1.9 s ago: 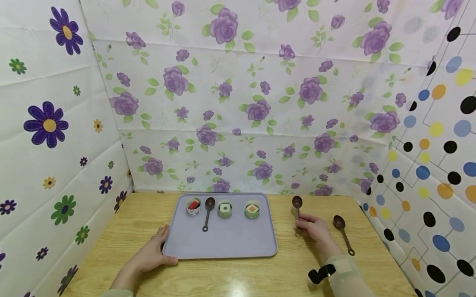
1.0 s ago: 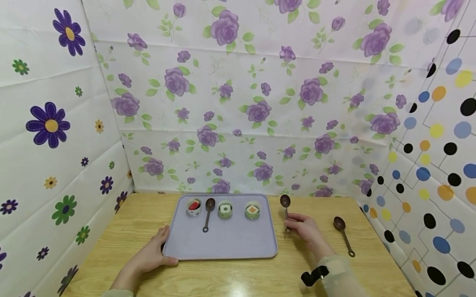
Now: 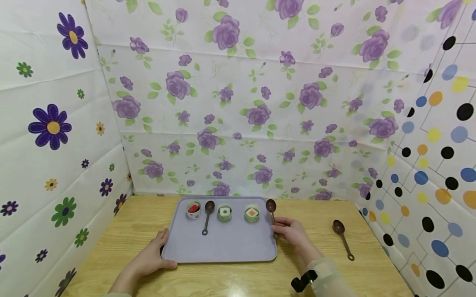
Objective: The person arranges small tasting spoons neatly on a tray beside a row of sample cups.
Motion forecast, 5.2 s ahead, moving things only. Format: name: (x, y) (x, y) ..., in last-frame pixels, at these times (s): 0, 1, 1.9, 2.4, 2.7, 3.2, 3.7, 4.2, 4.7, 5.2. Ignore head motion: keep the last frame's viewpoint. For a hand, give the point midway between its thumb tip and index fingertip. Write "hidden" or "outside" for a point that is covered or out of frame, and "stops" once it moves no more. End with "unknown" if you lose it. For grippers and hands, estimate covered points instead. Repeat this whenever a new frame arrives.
dark brown plastic spoon: (272, 216) (267, 216) (243, 219) (240, 218) (238, 216) stops
right hand: (269, 221) (263, 221) (241, 224) (237, 223) (235, 220) stops

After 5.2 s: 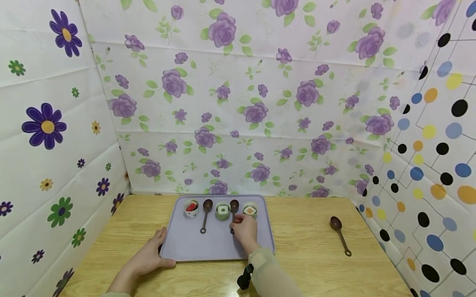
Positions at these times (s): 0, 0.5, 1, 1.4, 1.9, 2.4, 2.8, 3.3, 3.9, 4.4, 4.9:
right hand: (230, 219) (231, 217) (236, 217) (246, 217) (265, 215) (289, 213) (317, 215) (331, 219) (339, 228) (336, 234) (336, 236)

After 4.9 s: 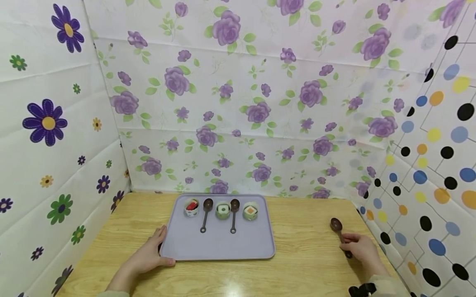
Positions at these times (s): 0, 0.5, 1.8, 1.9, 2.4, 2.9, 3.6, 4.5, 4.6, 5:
dark brown plastic spoon: (341, 236) (341, 236) (342, 237) (343, 237) (343, 236) (344, 235) (339, 232) (314, 226) (311, 225) (294, 223)
right hand: (336, 238) (336, 239) (336, 240) (337, 239) (336, 238) (337, 237) (332, 234) (308, 228) (305, 228) (290, 225)

